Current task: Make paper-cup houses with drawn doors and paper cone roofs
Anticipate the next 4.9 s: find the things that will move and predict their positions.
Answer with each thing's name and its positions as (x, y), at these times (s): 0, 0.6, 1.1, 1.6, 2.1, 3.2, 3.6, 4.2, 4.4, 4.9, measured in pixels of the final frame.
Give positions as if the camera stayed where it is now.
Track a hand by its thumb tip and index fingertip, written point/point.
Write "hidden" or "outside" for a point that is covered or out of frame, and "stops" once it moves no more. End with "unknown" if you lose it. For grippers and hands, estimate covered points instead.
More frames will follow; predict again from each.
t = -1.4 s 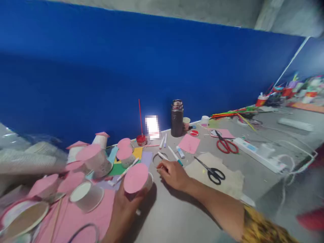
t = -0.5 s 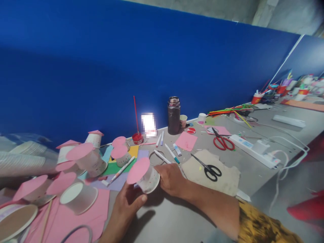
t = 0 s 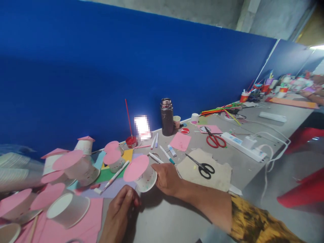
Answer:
paper-cup house with pink roof: (141, 173) (143, 176) (135, 181) (135, 185) (135, 188) (133, 183) outside (27, 242) (29, 239) (29, 239)
left hand: (134, 191)/(134, 205) (137, 195)/(137, 180) (141, 194)/(133, 175) (139, 200)/(126, 172) (129, 217)/(127, 177) (140, 199)/(127, 174) outside (44, 242)/outside outside outside
right hand: (151, 174)/(152, 176) (150, 177)/(152, 181) (146, 183)/(145, 185) (143, 176)/(147, 184) (144, 176)/(145, 184) (145, 183)/(142, 191) (136, 203)/(142, 208) (137, 205)/(144, 210) (137, 203)/(143, 208) (136, 203)/(149, 206)

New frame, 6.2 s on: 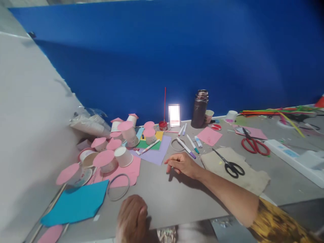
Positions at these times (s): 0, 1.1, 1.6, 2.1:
right hand: (167, 160)/(168, 168) (149, 181)/(164, 172) (160, 167)/(164, 170) (159, 172)/(164, 173)

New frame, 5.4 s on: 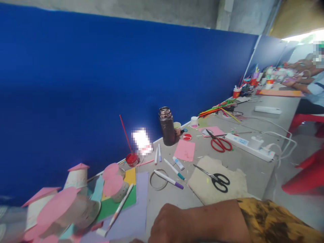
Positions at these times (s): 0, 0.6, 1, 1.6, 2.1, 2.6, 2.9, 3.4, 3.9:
white paper cup: outside outside outside outside outside outside outside (132, 226) (128, 210)
right hand: outside outside outside outside outside outside/(147, 240) (151, 240)/(145, 230) (148, 237)/(148, 232) (148, 215)/(151, 221)

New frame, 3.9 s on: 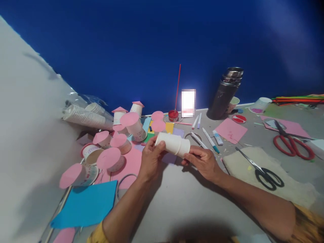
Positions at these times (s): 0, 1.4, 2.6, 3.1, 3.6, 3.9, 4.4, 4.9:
white paper cup: (168, 143) (139, 146) stops
white paper cup: (184, 148) (173, 157) hidden (175, 150) (171, 148) (166, 150) (169, 150) (166, 151)
left hand: (166, 141)/(163, 136) (173, 153)/(171, 147) unknown
right hand: (184, 154)/(183, 159) (178, 169)/(178, 171) unknown

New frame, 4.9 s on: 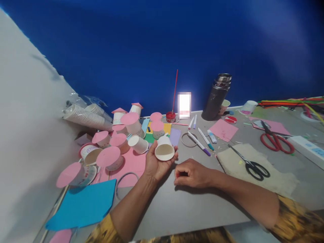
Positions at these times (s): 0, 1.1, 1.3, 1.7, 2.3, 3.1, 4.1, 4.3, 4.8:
white paper cup: (165, 148) (175, 155) (178, 157) (180, 158) (179, 158) (180, 158) (183, 161) (184, 162) (182, 160)
right hand: (174, 185)/(178, 184) (181, 164)/(186, 167) (194, 178)/(196, 178) (238, 145)/(240, 154) (206, 141)/(209, 139) (206, 140)/(207, 137) (203, 144)/(208, 145) stops

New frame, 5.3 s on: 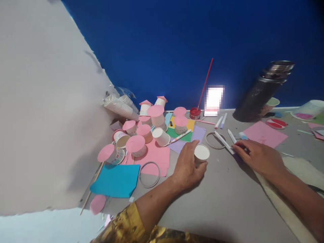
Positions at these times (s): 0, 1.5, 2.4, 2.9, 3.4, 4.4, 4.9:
white paper cup: (201, 155) (200, 154) (192, 151) (194, 152) stops
white marker with purple end: (225, 144) (223, 141) (257, 140) (242, 151) (240, 162) (239, 166) (239, 161)
left hand: (203, 163)/(199, 142) (202, 159)/(201, 146) (186, 142)/(192, 143) (189, 141)/(196, 143) (192, 142)/(194, 144) (193, 143)/(194, 144) (194, 144)/(196, 145)
right hand: (234, 146)/(235, 148) (225, 149)/(225, 140) (268, 158)/(243, 133) (235, 149)/(233, 150) (225, 162)/(224, 160) (224, 166)/(223, 165) (225, 162)/(223, 159)

